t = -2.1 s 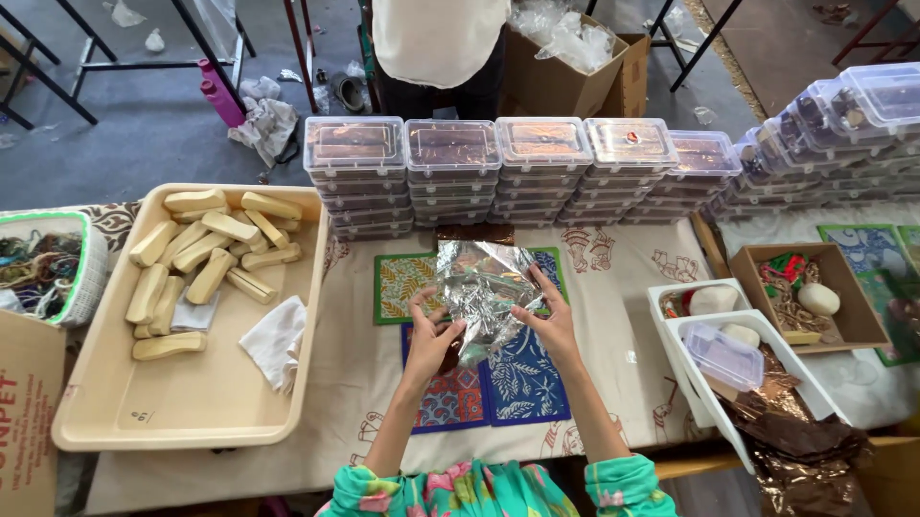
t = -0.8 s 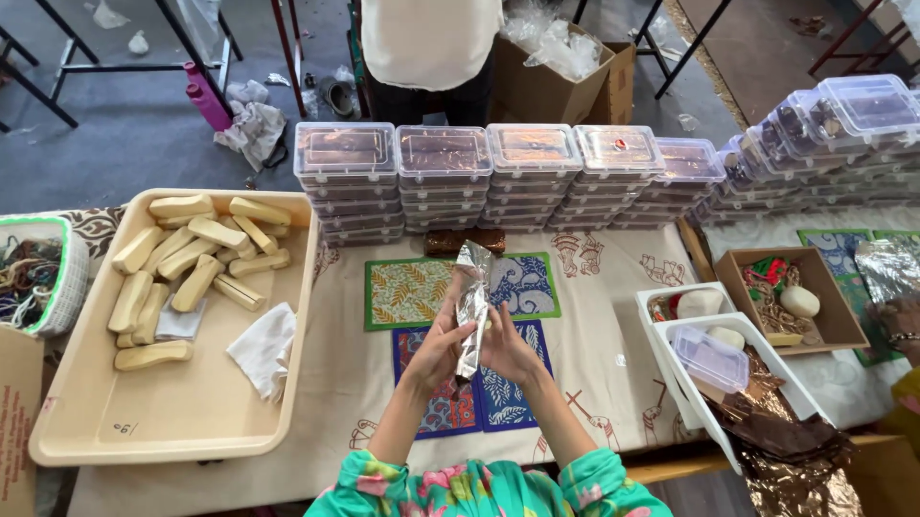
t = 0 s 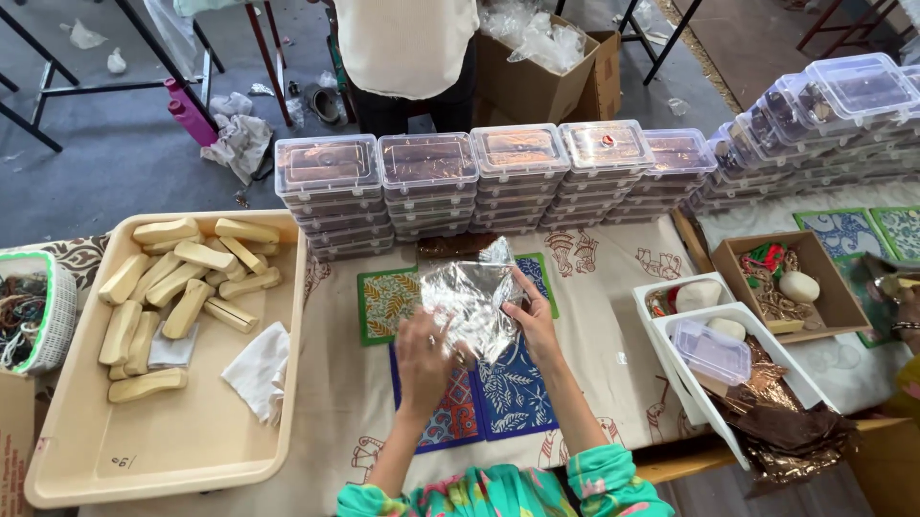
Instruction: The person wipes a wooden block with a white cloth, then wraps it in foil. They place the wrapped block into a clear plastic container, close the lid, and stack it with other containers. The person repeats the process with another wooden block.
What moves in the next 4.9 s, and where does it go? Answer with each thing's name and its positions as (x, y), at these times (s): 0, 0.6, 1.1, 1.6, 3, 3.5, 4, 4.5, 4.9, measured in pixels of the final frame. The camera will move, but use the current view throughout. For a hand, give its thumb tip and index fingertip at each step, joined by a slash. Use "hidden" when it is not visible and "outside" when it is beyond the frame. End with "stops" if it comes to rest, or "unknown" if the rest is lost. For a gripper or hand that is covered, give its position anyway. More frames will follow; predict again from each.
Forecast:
copper and silver foil sheet: (471, 302) (424, 289) (426, 298) (448, 323) (460, 337) (457, 337) (459, 334) (460, 343) (452, 310)
wooden block: hidden (482, 334) (474, 336) (491, 314) (466, 359) (463, 344) (463, 346) (461, 366) (461, 346)
left hand: (457, 337)/(441, 309) (444, 349)/(458, 314) (452, 351)/(447, 325) (476, 368)/(475, 347) (453, 360)/(442, 332) (453, 361)/(437, 344) (449, 363)/(440, 336) (449, 367)/(431, 341) (456, 372)/(453, 363)
right hand: (503, 304)/(514, 268) (497, 308)/(505, 280) (482, 352)/(481, 325) (494, 334)/(509, 311) (479, 354)/(487, 321) (475, 357)/(486, 327) (474, 360)/(482, 327) stops

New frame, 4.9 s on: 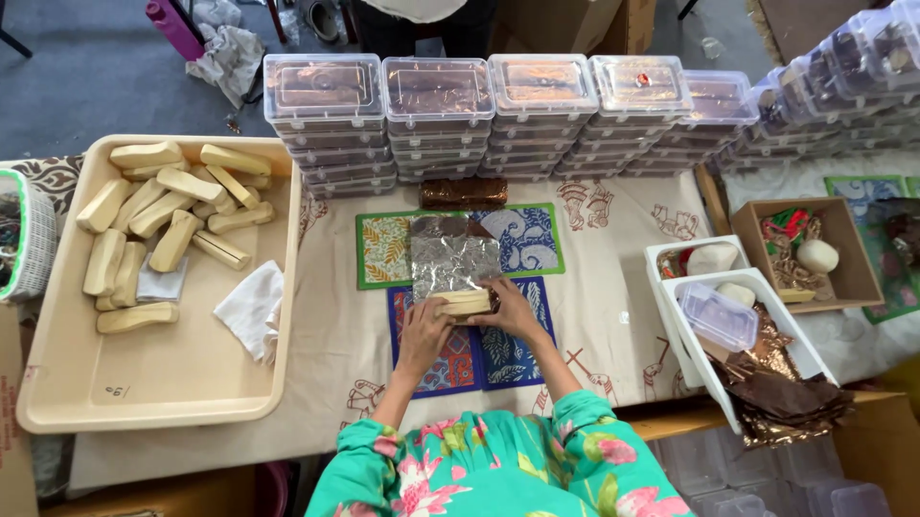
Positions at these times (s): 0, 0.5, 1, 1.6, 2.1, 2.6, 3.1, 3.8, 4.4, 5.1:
copper and silver foil sheet: (454, 263) (458, 279) (459, 299) (449, 273) (447, 271) (447, 275) (452, 278) (446, 287) (455, 277) (454, 280)
left hand: (455, 327)/(453, 318) (453, 317)/(451, 307) (452, 303)/(447, 292) (447, 292)/(441, 293) (463, 319)/(457, 293) (445, 320)/(453, 286) (450, 315)/(455, 282) (413, 280)/(386, 255) (439, 277)/(427, 273) (445, 288)/(430, 276)
right hand: (470, 321)/(478, 282) (475, 314)/(477, 280) (477, 296)/(481, 285) (476, 284)/(483, 288) (473, 282)/(479, 287) (464, 305)/(471, 281) (470, 311)/(465, 280) (470, 314)/(469, 280) (471, 314)/(470, 280) (471, 274)/(501, 230)

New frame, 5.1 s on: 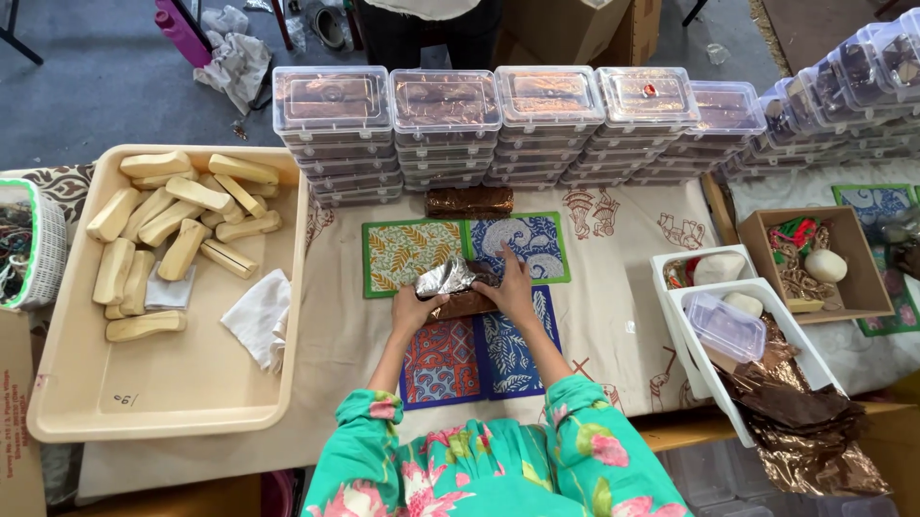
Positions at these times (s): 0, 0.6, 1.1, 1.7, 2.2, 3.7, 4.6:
left hand: (447, 298)/(432, 286) (446, 298)/(431, 290) (418, 317)/(423, 307) (440, 324)/(453, 306) (439, 319)/(450, 309) (454, 298)/(452, 280) (452, 298)/(450, 280)
right hand: (473, 284)/(502, 241) (483, 294)/(484, 286) (483, 300)/(477, 288) (488, 307)/(480, 292) (487, 315)/(478, 297) (478, 288)/(476, 275) (496, 273)/(519, 267)

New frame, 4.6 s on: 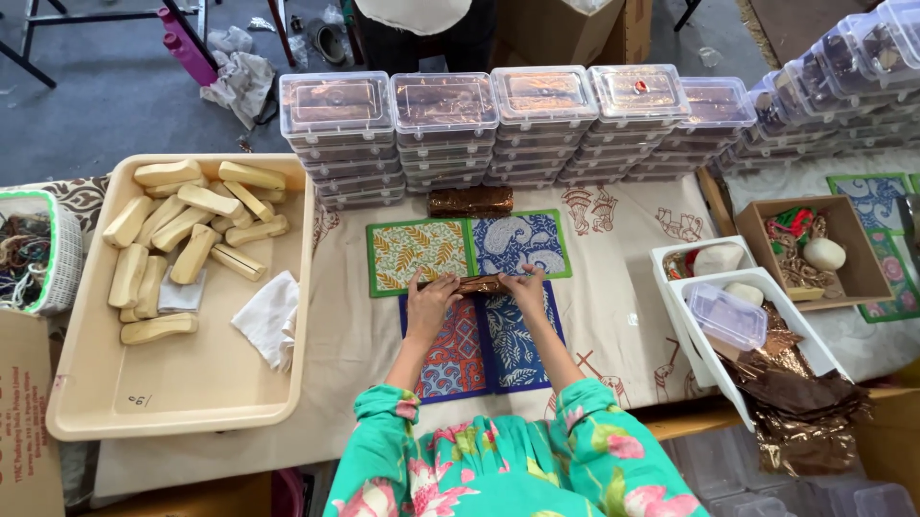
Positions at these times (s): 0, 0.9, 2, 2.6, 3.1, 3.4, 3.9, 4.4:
copper and silver foil sheet: (477, 286) (468, 289) (475, 197) (472, 204) (473, 201) (474, 204) (466, 209) (466, 209)
left hand: (460, 295)/(457, 278) (457, 299)/(456, 281) (463, 210)/(465, 198) (454, 206)/(447, 200) (434, 216)/(413, 203) (435, 203)/(399, 198) (428, 203)/(407, 199) (444, 227)/(430, 200)
right hand: (502, 271)/(524, 265) (479, 293)/(476, 281) (489, 200)/(486, 191) (488, 194)/(495, 188) (502, 208)/(520, 197) (494, 212)/(506, 197) (496, 210)/(512, 194) (495, 213)/(515, 191)

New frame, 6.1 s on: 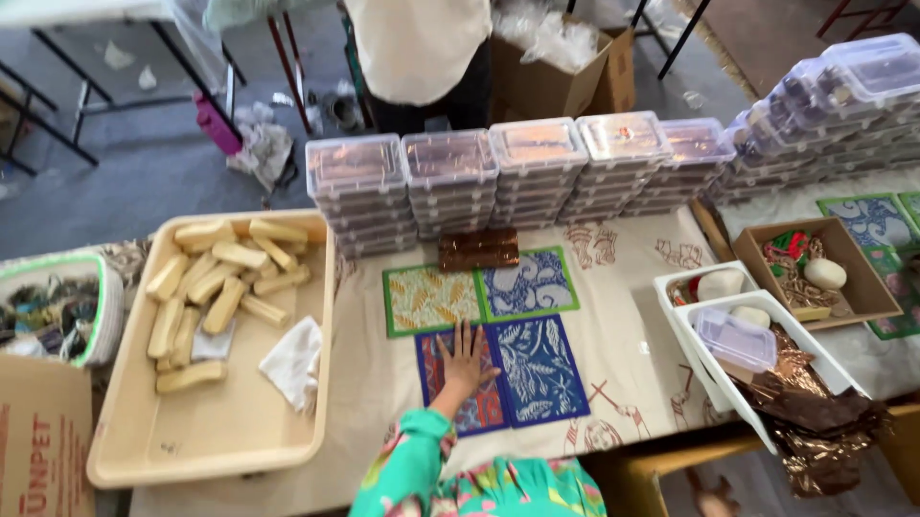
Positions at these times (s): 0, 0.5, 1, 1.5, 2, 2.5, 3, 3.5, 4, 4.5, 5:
clear plastic container: hidden hidden (814, 443) (499, 325) (489, 329) (494, 338) (487, 336) (493, 339) (499, 361) (492, 317) (490, 319)
left hand: (500, 375)/(477, 328) (499, 377)/(474, 330) (503, 375)/(478, 328) (438, 338)/(433, 326) (477, 360)/(484, 329) (474, 317)/(458, 298) (478, 318)/(461, 305) (480, 324)/(465, 309) (481, 386)/(467, 355) (464, 406)/(441, 382) (481, 364)/(456, 334)

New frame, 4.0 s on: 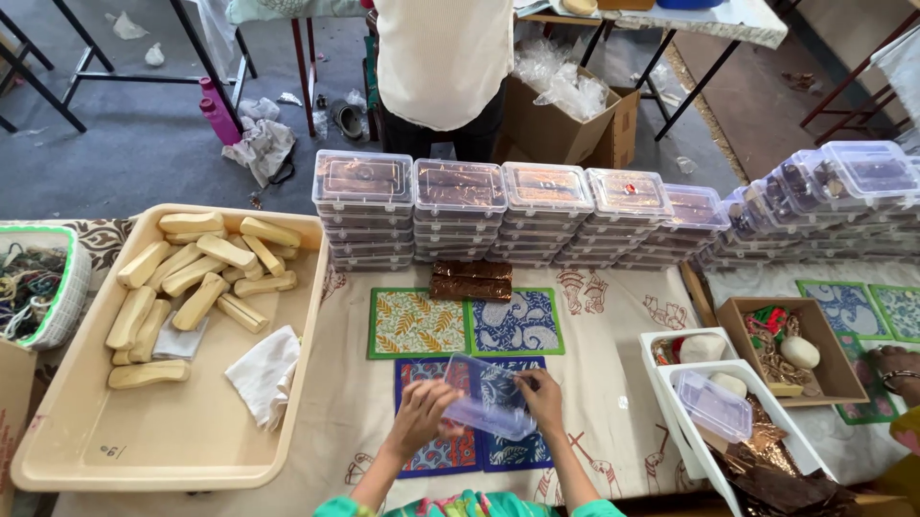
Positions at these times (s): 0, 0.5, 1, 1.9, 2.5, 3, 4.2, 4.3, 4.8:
clear plastic container: (486, 398) (483, 349) (481, 353) (484, 331) (484, 334) (481, 309) (485, 317) (485, 317) (485, 328)
white cloth: (266, 373) (266, 373) (266, 373) (286, 360) (295, 329) (499, 349) (477, 348) (482, 341) (502, 340)
left hand: (466, 423)/(455, 389) (445, 441)/(424, 413) (467, 398)/(446, 364) (288, 384)/(255, 354) (310, 353)/(299, 342) (491, 336)/(480, 326) (472, 379)/(469, 359) (474, 377)/(470, 365) (476, 377)/(461, 344)
right hand: (515, 378)/(518, 372) (519, 391)/(524, 398) (485, 397)/(495, 369) (467, 378)/(484, 354) (467, 380)/(484, 355) (470, 382)/(485, 349) (488, 348)/(486, 338) (500, 341)/(497, 332) (500, 352)/(500, 345)

